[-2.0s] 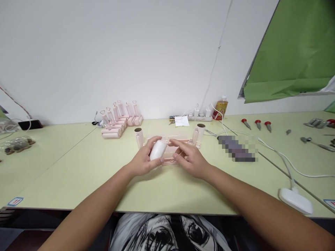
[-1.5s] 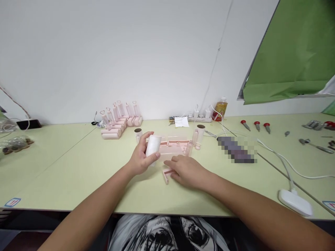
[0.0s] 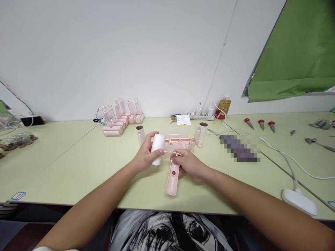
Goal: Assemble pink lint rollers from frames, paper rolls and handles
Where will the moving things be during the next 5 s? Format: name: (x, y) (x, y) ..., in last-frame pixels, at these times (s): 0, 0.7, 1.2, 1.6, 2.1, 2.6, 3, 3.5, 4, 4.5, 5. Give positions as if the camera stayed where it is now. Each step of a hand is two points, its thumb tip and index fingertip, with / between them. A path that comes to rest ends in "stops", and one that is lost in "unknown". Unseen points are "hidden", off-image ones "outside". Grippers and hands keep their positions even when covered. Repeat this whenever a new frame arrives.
white paper roll: (158, 147) (158, 147) (161, 153) (162, 154) (162, 153) (165, 158) stops
pink roller frame: (173, 174) (164, 170) (167, 166) (168, 166) (167, 165) (169, 167) (172, 165) (173, 163) (174, 159) (172, 156) (172, 157)
left hand: (164, 150)/(159, 135) (165, 150)/(159, 135) (167, 154)/(164, 141) (168, 156)/(167, 144) (165, 160)/(169, 141) (166, 166)/(174, 148) (172, 170)/(170, 162) (173, 171)/(169, 162) (173, 170)/(165, 162) (172, 168)/(163, 161) (171, 166)/(163, 159)
right hand: (173, 163)/(170, 159) (171, 163)/(167, 156) (172, 153)/(171, 156) (172, 152)/(170, 155) (172, 151)/(169, 154) (170, 152)/(167, 161) (169, 159)/(169, 166) (168, 160)/(173, 163) (166, 161)/(169, 161) (166, 160)/(173, 161) (165, 165)/(167, 157)

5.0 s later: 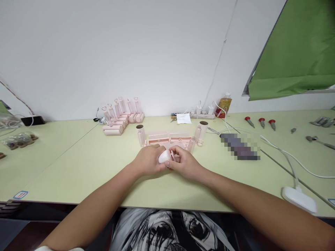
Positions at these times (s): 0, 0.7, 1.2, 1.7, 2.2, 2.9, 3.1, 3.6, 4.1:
white paper roll: (164, 157) (164, 158) (160, 150) (146, 146) (147, 147) (154, 158) (153, 157) (155, 158) (156, 159)
pink roller frame: (172, 155) (172, 155) (169, 148) (153, 145) (154, 146) (161, 159) (161, 158) (162, 159) (163, 160)
translucent pink handle: (192, 144) (192, 144) (192, 144) (189, 143) (189, 147) (170, 159) stops
left hand: (171, 164)/(164, 157) (171, 164)/(165, 156) (170, 154)/(166, 151) (150, 132)/(154, 140) (151, 133)/(154, 139) (164, 146)/(163, 149) (163, 145)/(163, 148) (163, 146)/(161, 147) (166, 149)/(163, 149)
right hand: (166, 163)/(167, 156) (167, 162)/(165, 152) (175, 152)/(174, 143) (187, 146)/(187, 140) (184, 137)/(184, 134) (169, 166)/(168, 164) (169, 164)/(166, 164) (170, 163)/(167, 163) (170, 164)/(171, 169)

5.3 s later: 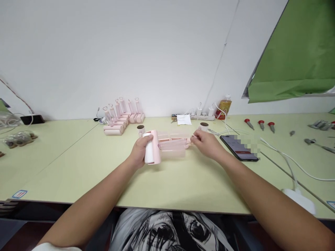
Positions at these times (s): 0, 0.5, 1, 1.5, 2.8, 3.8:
white paper roll: (149, 149) (149, 149) (150, 150) (151, 152) (158, 129) (158, 131)
pink roller frame: (156, 147) (156, 147) (157, 149) (158, 152) (167, 131) (166, 133)
translucent pink handle: (173, 145) (173, 144) (172, 147) (172, 149) (182, 137) (179, 140)
pink handle cap with ring: (190, 141) (188, 141) (187, 147) hidden (206, 147) (199, 148)
translucent roller cover: (174, 153) (174, 153) (174, 153) (174, 153) (174, 151) (158, 130)
left hand: (153, 135)/(155, 137) (153, 136)/(154, 136) (157, 137)/(155, 137) (159, 140)/(158, 141) (170, 161)/(170, 145) (156, 139)/(156, 133)
right hand: (191, 139)/(194, 143) (189, 138)/(193, 144) (185, 144)/(179, 144) (185, 150)/(186, 157) (204, 137)/(198, 145) (197, 138)/(190, 147)

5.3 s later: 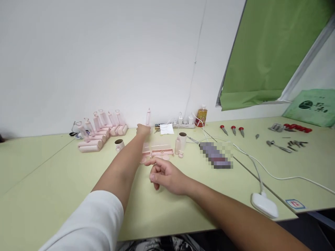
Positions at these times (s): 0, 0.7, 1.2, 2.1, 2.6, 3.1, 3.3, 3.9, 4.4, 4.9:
pink roller frame: (148, 129) (150, 124) (151, 123) (145, 127) stops
white paper roll: (182, 142) (182, 142) (182, 142) (184, 142) (192, 128) (147, 161) (150, 162) (146, 156) (151, 166) (153, 168)
round pink end cap: (166, 158) (166, 158) (166, 158) (166, 158) (166, 158) (166, 158) (166, 158) (168, 162) (165, 166) (159, 162)
left hand: (151, 129)/(142, 126) (149, 128)/(144, 122) (149, 126)/(147, 121) (147, 159)/(147, 162) (149, 163)/(151, 158) (154, 172)/(152, 161) (156, 173)/(154, 163) (152, 162)/(146, 159) (157, 175)/(154, 167) (157, 177)/(154, 169)
right hand: (149, 179)/(146, 169) (149, 194)/(142, 178) (149, 194)/(143, 184) (188, 140)/(184, 134) (201, 124)/(201, 128) (169, 150)/(170, 155) (175, 150)/(172, 150) (169, 167)/(169, 165) (165, 168)/(166, 171) (157, 163)/(152, 157)

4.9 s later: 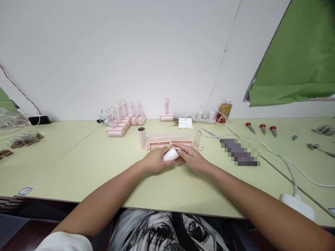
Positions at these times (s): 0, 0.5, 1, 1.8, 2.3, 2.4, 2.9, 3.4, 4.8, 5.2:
white paper roll: (171, 155) (169, 152) (170, 151) (163, 151) (164, 150) (164, 148) (164, 146) (167, 146) (171, 147) (172, 149)
round pink end cap: (177, 150) (175, 147) (175, 144) (163, 139) hidden hidden hidden hidden hidden hidden
round pink end cap: (177, 148) (177, 148) (177, 148) (177, 148) (180, 151) (181, 156) (184, 156) (179, 145) (176, 139) (177, 139)
left hand: (175, 163)/(172, 155) (176, 158)/(175, 149) (178, 158)/(176, 149) (169, 146)/(163, 139) (161, 136)/(155, 138) (160, 136)/(155, 137) (159, 135)/(155, 137) (162, 139)/(159, 141) (177, 156)/(178, 147) (176, 161)/(172, 136)
right hand: (176, 150)/(170, 145) (177, 150)/(170, 141) (177, 149)/(173, 137) (180, 157)/(177, 154) (178, 158)/(177, 152) (179, 160)/(178, 155) (184, 159)/(185, 158) (180, 145)/(189, 149) (178, 155)/(178, 133) (177, 154)/(174, 136)

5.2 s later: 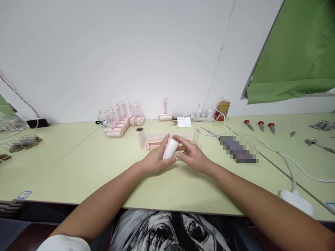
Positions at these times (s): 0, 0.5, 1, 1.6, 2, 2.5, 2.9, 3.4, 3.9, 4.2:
white paper roll: (171, 149) (168, 150) (162, 143) (162, 142) (161, 142) (166, 149) (168, 154) (169, 154) (170, 154) (173, 157)
round pink end cap: (175, 139) (172, 142) (163, 133) (164, 133) (161, 132) (169, 139) (173, 144) (175, 145) hidden hidden
pink roller frame: (180, 142) (180, 142) (179, 143) (184, 154) (172, 166) (174, 165) (175, 165) (175, 165) (177, 162) (181, 164)
left hand: (174, 161)/(170, 136) (171, 162)/(170, 139) (168, 150)/(161, 131) (168, 148)/(161, 132) (166, 142)/(157, 131) (169, 148)/(167, 137) (171, 154)/(171, 142) (171, 160)/(175, 143) (171, 164)/(178, 144) (180, 164)/(183, 152)
right hand: (176, 154)/(172, 136) (186, 140)/(184, 133) (189, 148)/(189, 146) (196, 149)/(194, 148) (183, 166)/(181, 162) (180, 154)/(187, 159) (179, 151)/(185, 158) (179, 150)/(181, 157) (177, 150)/(176, 159) (177, 157)/(180, 163)

